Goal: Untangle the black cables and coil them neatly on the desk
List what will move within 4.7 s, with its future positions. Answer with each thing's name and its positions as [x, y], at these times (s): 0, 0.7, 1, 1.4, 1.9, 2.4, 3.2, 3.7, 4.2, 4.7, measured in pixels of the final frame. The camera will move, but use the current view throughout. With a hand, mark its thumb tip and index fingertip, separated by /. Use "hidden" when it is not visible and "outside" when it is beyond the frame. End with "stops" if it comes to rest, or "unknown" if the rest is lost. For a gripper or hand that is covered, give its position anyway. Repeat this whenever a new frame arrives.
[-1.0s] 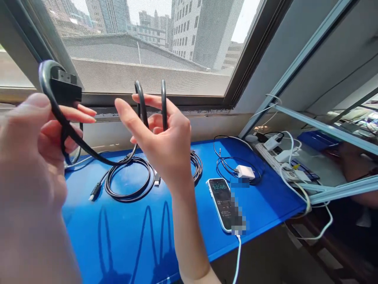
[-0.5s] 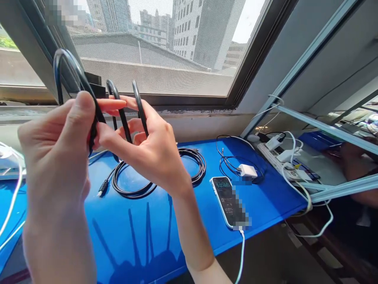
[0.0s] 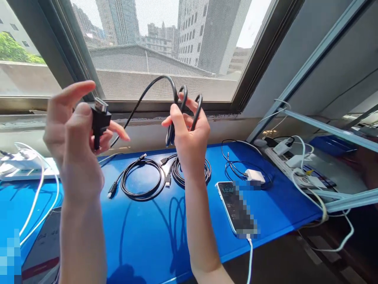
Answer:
thick black HDMI cable: [161, 106] [155, 122] [148, 123] [120, 146] [129, 172] [126, 163] [151, 120] [142, 141] [148, 142] [107, 141]
left hand: [85, 96]/[127, 104] [109, 118]/[85, 84] [83, 117]/[90, 114] [4, 115]/[36, 120] [102, 135]/[99, 159] [140, 132]/[118, 141] [123, 125]/[129, 143] [110, 122]/[95, 157] [125, 125]/[125, 146] unknown
right hand: [171, 104]/[175, 95] [129, 125]/[143, 104] [126, 135]/[144, 111] [156, 116]/[159, 123] [130, 134]/[129, 143] [101, 167]/[105, 137] [159, 118]/[154, 102] [148, 130]/[152, 127] [141, 118]/[144, 107] [111, 137]/[100, 118]

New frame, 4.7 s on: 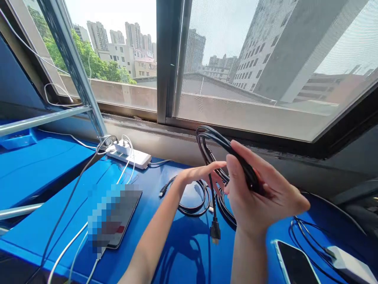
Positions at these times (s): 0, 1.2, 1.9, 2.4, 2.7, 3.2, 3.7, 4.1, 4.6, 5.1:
thick black HDMI cable: [224, 162] [216, 156] [210, 148] [209, 149] [209, 153] [206, 156] [204, 163] [203, 162] [186, 190] [190, 188]
right hand: [225, 158]/[230, 145] [230, 148]/[244, 134] [218, 144]/[221, 145] [216, 144]/[217, 153] [214, 144]/[214, 162] [227, 142]/[222, 134] [216, 153]/[217, 140] [217, 151]/[218, 138] [200, 185]/[198, 172] [203, 187]/[199, 175]

